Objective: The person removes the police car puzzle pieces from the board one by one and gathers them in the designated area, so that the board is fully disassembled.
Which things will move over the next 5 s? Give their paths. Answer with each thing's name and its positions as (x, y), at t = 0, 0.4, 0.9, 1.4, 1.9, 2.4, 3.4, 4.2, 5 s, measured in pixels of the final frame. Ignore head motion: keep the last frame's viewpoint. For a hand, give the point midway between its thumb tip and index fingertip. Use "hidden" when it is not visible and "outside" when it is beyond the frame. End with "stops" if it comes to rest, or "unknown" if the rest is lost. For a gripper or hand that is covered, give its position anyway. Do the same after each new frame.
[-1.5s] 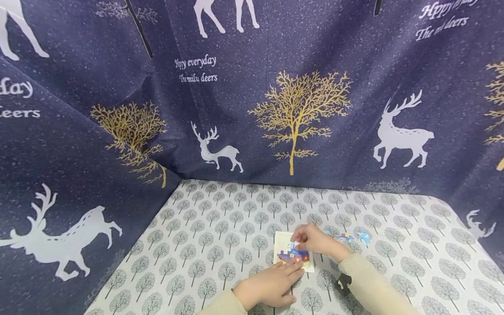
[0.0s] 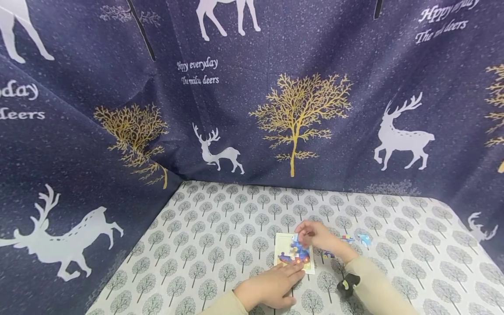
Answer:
blue and white center puzzle piece: (297, 243) (311, 237) (333, 239) (349, 250) (350, 253) (349, 253) (350, 256) hidden hidden
right hand: (298, 238) (314, 233) (334, 235) (350, 245) (351, 249) (351, 251) (334, 241) (303, 247) (302, 254)

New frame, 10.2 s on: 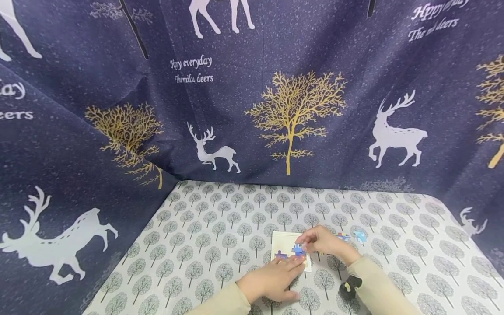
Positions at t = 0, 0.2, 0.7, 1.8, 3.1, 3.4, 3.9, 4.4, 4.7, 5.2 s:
blue edge puzzle piece: (298, 249) (299, 249) (298, 249) (358, 244) (366, 254) stops
right hand: (301, 248) (300, 248) (300, 246) (362, 243) (366, 247) (352, 238) (311, 232) (282, 250) (281, 255) (280, 255)

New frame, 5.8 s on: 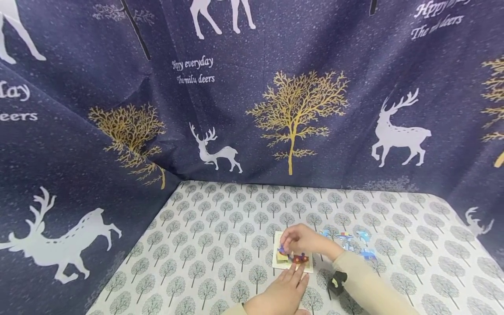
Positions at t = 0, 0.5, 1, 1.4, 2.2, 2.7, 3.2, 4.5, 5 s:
purple and yellow corner puzzle piece: (283, 254) (305, 241) (327, 251) (331, 263) stops
right hand: (283, 249) (305, 236) (328, 246) (333, 257) (333, 262) (320, 246) (292, 248) (290, 259) (297, 250)

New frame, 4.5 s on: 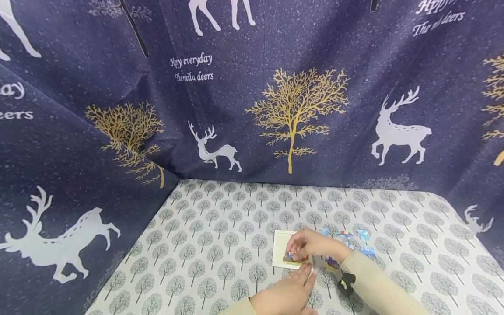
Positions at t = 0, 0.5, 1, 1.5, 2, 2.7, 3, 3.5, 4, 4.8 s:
blue and yellow edge puzzle piece: (291, 258) (298, 253) (327, 246) (350, 260) (352, 268) stops
right hand: (290, 258) (297, 249) (327, 244) (352, 257) (355, 266) (353, 266) (354, 264) (332, 249) (308, 253) (304, 262)

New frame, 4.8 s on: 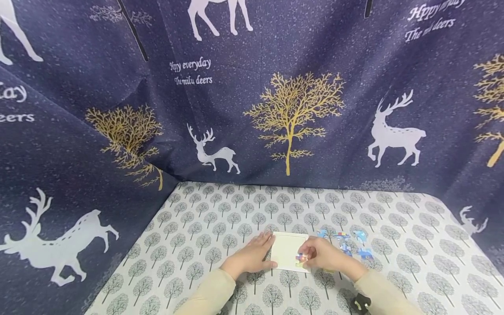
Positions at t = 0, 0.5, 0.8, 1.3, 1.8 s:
corner puzzle piece with red wheel: (302, 260) (301, 259) (302, 258) (315, 251) (345, 252)
right hand: (302, 262) (301, 260) (302, 256) (316, 247) (348, 248)

